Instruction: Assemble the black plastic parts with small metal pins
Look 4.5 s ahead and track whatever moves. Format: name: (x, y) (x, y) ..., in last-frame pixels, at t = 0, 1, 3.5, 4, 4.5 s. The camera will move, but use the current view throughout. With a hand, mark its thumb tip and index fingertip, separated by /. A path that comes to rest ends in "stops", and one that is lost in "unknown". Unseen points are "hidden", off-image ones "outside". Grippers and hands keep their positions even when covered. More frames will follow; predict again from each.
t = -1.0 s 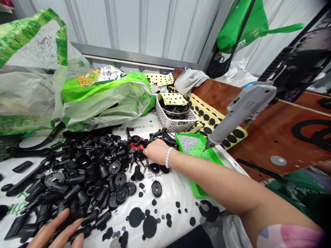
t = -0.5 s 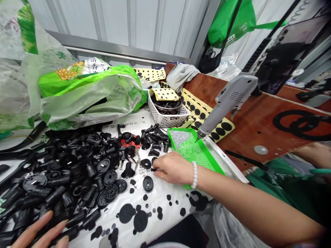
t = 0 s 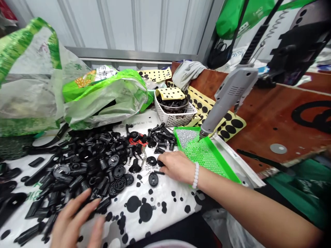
right hand: (160, 168)/(162, 166) (138, 153)/(139, 151) unknown

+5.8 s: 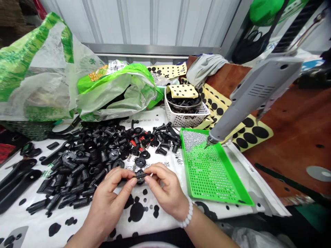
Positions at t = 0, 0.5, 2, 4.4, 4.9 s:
black plastic disc: (140, 178) (139, 177) (120, 196) (117, 207) (112, 196)
small black rod: (146, 175) (153, 166) (158, 163) stops
left hand: (134, 179)/(133, 179) (139, 166)/(137, 158) (116, 205)/(113, 187) (108, 208)/(120, 191) (103, 195)/(115, 183)
right hand: (148, 178)/(144, 176) (161, 169)/(157, 171) (128, 191)/(130, 190) (135, 170)/(136, 175) (132, 173)/(124, 157)

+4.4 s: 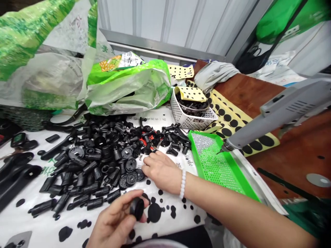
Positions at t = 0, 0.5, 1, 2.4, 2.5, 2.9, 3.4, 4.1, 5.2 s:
black plastic disc: (137, 208) (130, 197) (156, 206) (158, 206) (158, 207) (161, 204) (165, 199) (167, 213) (164, 214)
thin metal pin: hidden (151, 168) (165, 191) hidden hidden hidden (169, 200) hidden hidden
left hand: (134, 210)/(139, 191) (126, 196)/(135, 183) (152, 208)/(158, 193) (158, 205)/(160, 192) (159, 207)/(161, 195) (163, 210)/(162, 191) (163, 212)/(160, 192) (156, 209)/(162, 214) (153, 208)/(158, 219)
right hand: (148, 169)/(149, 174) (156, 173)/(149, 157) (171, 193)/(172, 187) (174, 215)/(160, 214) (172, 214)/(159, 213) (171, 206)/(163, 207) (171, 202)/(168, 201) (173, 224)/(170, 206) (172, 232)/(166, 204)

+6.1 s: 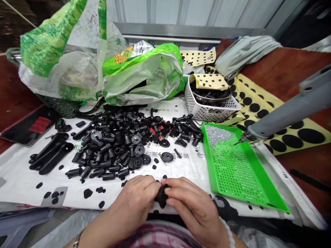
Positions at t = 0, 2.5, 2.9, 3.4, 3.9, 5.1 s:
black plastic disc: (162, 196) (183, 190) (181, 189) (186, 189) (185, 191) (182, 214)
thin metal pin: hidden (183, 186) (174, 179) (186, 183) (189, 188) hidden
black plastic cylinder: hidden (124, 150) (159, 171) (167, 178) (172, 188) (171, 211)
left hand: (150, 191)/(161, 195) (120, 147)/(125, 144) (155, 168)/(159, 164) (164, 178)/(165, 170) (170, 194)/(174, 182) (170, 208)/(173, 225)
right hand: (172, 199)/(164, 195) (191, 192)/(189, 186) (191, 197)/(190, 189) (195, 191)/(194, 185) (198, 194)/(192, 185) (186, 239)/(171, 196)

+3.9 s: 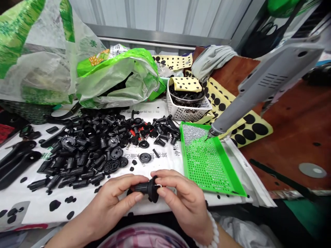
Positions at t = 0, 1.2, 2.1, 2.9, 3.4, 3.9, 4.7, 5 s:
black plastic disc: (154, 189) (146, 211) (155, 201) (155, 198) (156, 192) (155, 192) hidden hidden
thin metal pin: (158, 186) hidden (162, 202) hidden hidden hidden hidden hidden
black plastic cylinder: (142, 188) (136, 210) (145, 200) (147, 197) (148, 192) (147, 192) hidden hidden
left hand: (141, 194)/(147, 182) (135, 207)/(140, 225) (146, 206)/(154, 201) (147, 200)/(154, 197) (145, 198)/(154, 191) (144, 197)/(152, 190) (106, 161)/(108, 149) (125, 162)/(128, 155)
right hand: (163, 190)/(156, 182) (141, 235)/(137, 196) (149, 216)/(154, 203) (148, 207)/(150, 192) (148, 199)/(156, 199) (144, 204)/(149, 195) (152, 166)/(150, 160) (149, 143)/(149, 144)

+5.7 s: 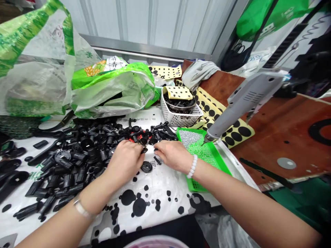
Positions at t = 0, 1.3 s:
black plastic disc with center hole: (144, 149) (134, 181)
left hand: (142, 155)/(142, 155) (131, 180)/(137, 175)
right hand: (156, 152)/(156, 151) (153, 152)/(149, 147)

